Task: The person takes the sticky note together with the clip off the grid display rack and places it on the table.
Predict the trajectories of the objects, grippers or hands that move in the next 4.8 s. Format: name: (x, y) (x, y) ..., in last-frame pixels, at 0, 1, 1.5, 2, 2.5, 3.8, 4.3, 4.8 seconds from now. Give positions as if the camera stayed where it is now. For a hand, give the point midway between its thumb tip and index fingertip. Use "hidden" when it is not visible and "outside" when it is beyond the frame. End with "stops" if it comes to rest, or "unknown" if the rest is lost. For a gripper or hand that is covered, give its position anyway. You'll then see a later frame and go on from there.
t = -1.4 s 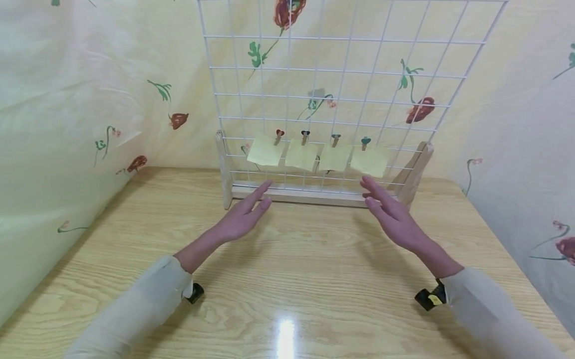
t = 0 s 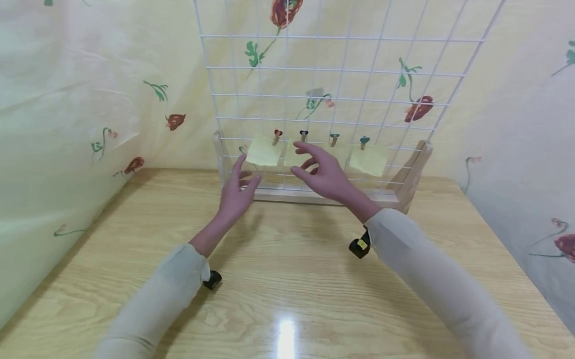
yellow sticky note: (264, 152) (264, 152) (263, 152) (263, 152) (263, 152) (259, 165) (254, 181) (248, 191)
wooden clip with red heart: (277, 137) (277, 137) (278, 136) (278, 139) (277, 139) (284, 147) (302, 164) (321, 189)
left hand: (262, 164) (258, 158) (263, 156) (266, 158) (267, 159) (258, 173) (247, 184) (244, 194)
right hand: (302, 156) (286, 137) (284, 134) (283, 136) (284, 136) (292, 144) (310, 163) (330, 189)

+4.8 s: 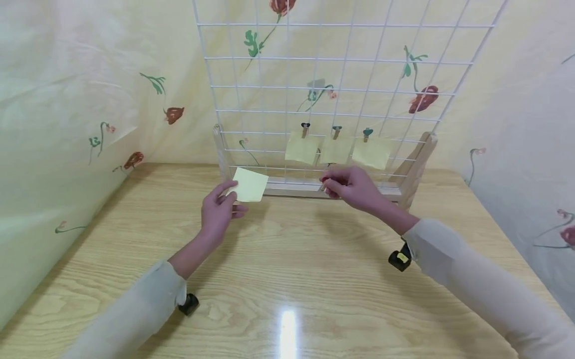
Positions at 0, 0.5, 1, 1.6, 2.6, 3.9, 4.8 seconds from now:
yellow sticky note: (249, 185) (250, 196) (248, 203) (247, 207) (256, 214) stops
wooden clip with red heart: (323, 183) (344, 205) (365, 216) (381, 221) (384, 223) (381, 227) (381, 227)
left hand: (245, 189) (245, 199) (245, 204) (243, 209) (244, 213) (252, 194) (279, 176)
right hand: (332, 183) (353, 203) (374, 214) (389, 219) (391, 218) (374, 195) (339, 161)

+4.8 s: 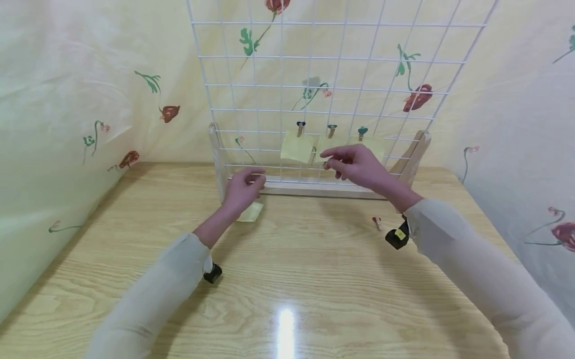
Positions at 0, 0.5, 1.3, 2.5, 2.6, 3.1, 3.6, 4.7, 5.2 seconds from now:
yellow sticky note: (297, 147) (297, 147) (297, 147) (296, 147) (296, 148) (296, 147) (297, 150) (292, 174) (287, 183)
wooden clip with dark blue heart: (300, 128) (300, 128) (300, 128) (301, 126) (301, 127) (301, 127) (302, 127) (317, 147) (334, 166)
left hand: (275, 174) (280, 167) (291, 158) (295, 156) (295, 156) (294, 156) (293, 158) (287, 183) (282, 190)
right hand: (335, 159) (319, 138) (307, 125) (306, 127) (307, 127) (308, 127) (308, 126) (324, 147) (341, 165)

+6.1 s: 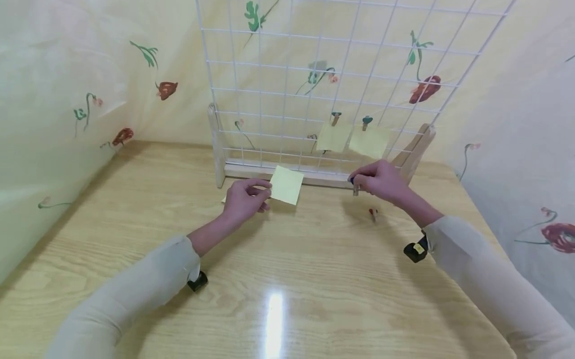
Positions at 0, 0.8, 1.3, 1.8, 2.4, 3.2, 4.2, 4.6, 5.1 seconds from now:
yellow sticky note: (286, 185) (286, 191) (285, 200) (289, 202) (289, 214) stops
wooden clip with dark blue heart: (354, 184) (367, 194) (362, 202) (362, 208) (362, 210) (364, 215) stops
left hand: (280, 191) (280, 196) (278, 201) (278, 204) (275, 204) (286, 190) (319, 158) (328, 144) (333, 142)
right hand: (362, 180) (374, 189) (370, 199) (371, 205) (370, 206) (370, 173) (353, 121) (349, 116) (346, 117)

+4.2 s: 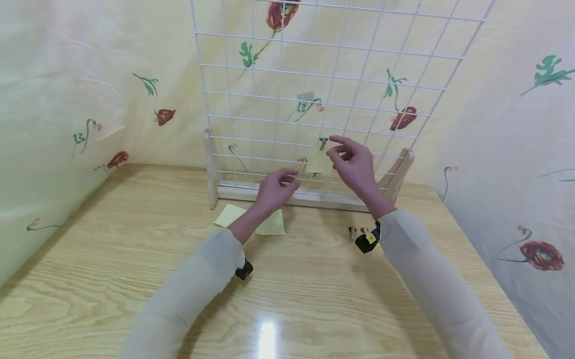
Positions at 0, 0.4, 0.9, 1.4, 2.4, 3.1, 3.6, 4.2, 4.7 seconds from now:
yellow sticky note: (318, 162) (318, 162) (318, 162) (320, 163) (319, 178) (313, 201) (309, 210) (306, 224) (306, 226)
wooden clip with gray-green heart: (323, 143) (323, 143) (322, 143) (323, 142) (333, 148) (344, 184) (343, 203) (338, 222) (339, 229)
left hand: (308, 177) (316, 164) (321, 162) (321, 164) (316, 183) (310, 199) (306, 207) (306, 216) (305, 219)
right hand: (338, 144) (335, 140) (332, 140) (331, 141) (342, 146) (353, 182) (353, 202) (348, 220) (348, 229)

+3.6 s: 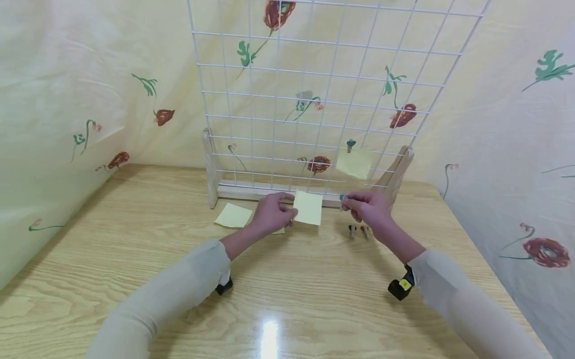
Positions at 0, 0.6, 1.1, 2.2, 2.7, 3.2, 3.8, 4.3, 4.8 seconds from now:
yellow sticky note: (307, 208) (305, 222) (305, 225) (311, 229) stops
wooden clip with gray-green heart: (342, 201) (338, 220) (338, 228) stops
left hand: (305, 206) (305, 215) (305, 217) (305, 220) (314, 213) (337, 192) (349, 179) (358, 172) (353, 171)
right hand: (352, 200) (347, 219) (347, 228) (352, 223) (355, 212) (362, 178) (364, 144) (359, 139) (359, 142)

